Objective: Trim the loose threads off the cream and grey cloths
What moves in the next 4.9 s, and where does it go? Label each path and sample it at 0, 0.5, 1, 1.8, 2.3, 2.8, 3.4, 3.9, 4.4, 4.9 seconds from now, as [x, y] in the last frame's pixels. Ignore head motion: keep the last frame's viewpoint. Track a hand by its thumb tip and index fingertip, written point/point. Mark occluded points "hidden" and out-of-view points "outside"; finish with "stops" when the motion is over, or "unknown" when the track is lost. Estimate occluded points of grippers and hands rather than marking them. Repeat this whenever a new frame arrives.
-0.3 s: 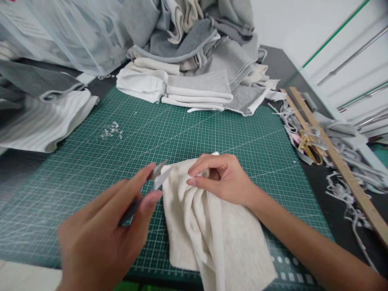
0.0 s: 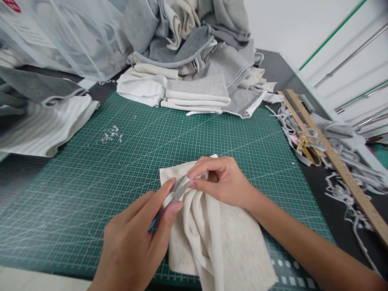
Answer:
blue-handled thread snips: [169, 202] [176, 197] [176, 195] [151, 192] [145, 200] [169, 199] [170, 200] [147, 193] [128, 185] [111, 177]
cream cloth: [213, 228] [212, 225] [213, 225] [214, 228] [212, 229] [212, 223] [211, 223] [212, 227] [213, 227] [203, 237]
left hand: [174, 204]/[174, 183] [179, 201]/[176, 183] [178, 202]/[175, 183] [152, 195]/[154, 182] [148, 198]/[152, 180] [173, 204]/[176, 183] [172, 204]/[177, 186] [147, 198]/[156, 183] unknown
right hand: [187, 184]/[186, 183] [186, 184]/[186, 182] [186, 183]/[187, 181] [185, 183]/[187, 182] [185, 188]/[185, 188] [188, 183]/[186, 185] [185, 185]/[188, 185] [183, 189]/[188, 186] [181, 192]/[187, 186] [182, 166]/[183, 174]

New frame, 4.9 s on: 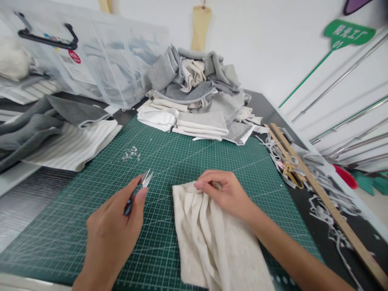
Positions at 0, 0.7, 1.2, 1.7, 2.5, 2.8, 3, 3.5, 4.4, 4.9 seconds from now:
blue-handled thread snips: [138, 191] [111, 197] [118, 197] [129, 198] [129, 199] [131, 200] [157, 211] [178, 212] [184, 211] [183, 211]
cream cloth: [216, 240] [201, 243] [201, 243] [211, 248] [208, 241] [210, 241] [213, 239] [217, 234] [220, 236] [221, 236]
left hand: [144, 192]/[141, 178] [116, 197]/[111, 181] [124, 198]/[120, 181] [134, 198]/[132, 183] [135, 199]/[134, 183] [136, 202]/[137, 186] [161, 212]/[165, 194] [180, 216]/[184, 197] [185, 221]/[188, 203] [184, 216]/[187, 200]
right hand: [197, 184]/[196, 191] [129, 137]/[110, 138] [182, 184]/[177, 173] [191, 197]/[188, 198] [186, 203]/[183, 198] [189, 201]/[188, 203] [191, 200]/[190, 204] [193, 201]/[191, 202] [196, 200]/[196, 201] [194, 201]/[197, 201]

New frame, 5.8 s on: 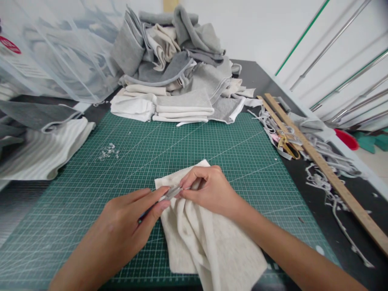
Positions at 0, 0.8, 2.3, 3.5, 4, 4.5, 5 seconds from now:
blue-handled thread snips: [162, 200] [162, 200] hidden [139, 195] [143, 199] [138, 201] [154, 172]

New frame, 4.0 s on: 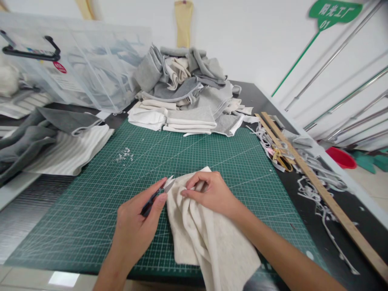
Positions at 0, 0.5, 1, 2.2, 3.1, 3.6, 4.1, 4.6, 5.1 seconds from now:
blue-handled thread snips: [156, 196] [152, 196] [168, 172] [167, 193] [169, 191] [172, 190] [174, 189] [174, 192] [175, 192]
left hand: [164, 195]/[165, 181] [161, 196]/[162, 181] [175, 176]/[178, 163] [174, 197]/[182, 183] [174, 195]/[180, 181] [179, 194]/[182, 183] [182, 193]/[184, 187] stops
right hand: [182, 192]/[188, 192] [182, 192]/[188, 192] [184, 192]/[188, 191] [189, 192]/[183, 191] [191, 191]/[189, 189] [196, 186]/[192, 189] stops

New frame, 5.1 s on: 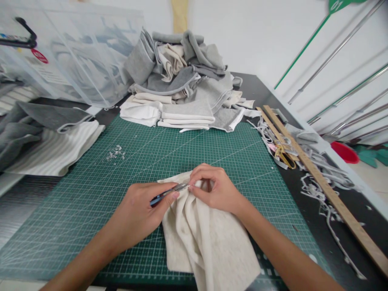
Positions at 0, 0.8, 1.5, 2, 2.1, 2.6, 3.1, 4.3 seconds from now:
blue-handled thread snips: [169, 193] [168, 194] [150, 180] [114, 161] [114, 156] [171, 179] [172, 184] [173, 186]
left hand: [176, 195]/[180, 190] [175, 194]/[179, 189] [157, 179]/[160, 172] [123, 162]/[114, 157] [125, 160]/[117, 149] [179, 185]/[178, 182] [180, 188]/[181, 184] [179, 189]/[181, 188]

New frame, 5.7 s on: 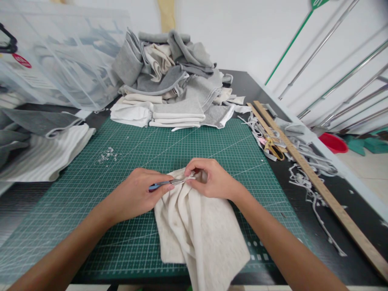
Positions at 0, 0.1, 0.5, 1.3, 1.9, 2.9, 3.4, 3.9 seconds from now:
blue-handled thread snips: [167, 184] [166, 184] [162, 182] [173, 180] [173, 180] [170, 177] [162, 172] [162, 173]
left hand: [172, 187]/[177, 185] [172, 187]/[176, 184] [168, 186]/[172, 182] [179, 183]/[181, 178] [180, 182]/[184, 178] [175, 179]/[179, 176] [169, 174]/[172, 169] [167, 175]/[172, 172]
right hand: [191, 180]/[187, 179] [191, 180]/[187, 178] [194, 176]/[191, 176] [192, 177]/[190, 180] [194, 178]/[192, 179] [195, 178]/[191, 178] [185, 190]/[186, 183] [188, 187]/[185, 192]

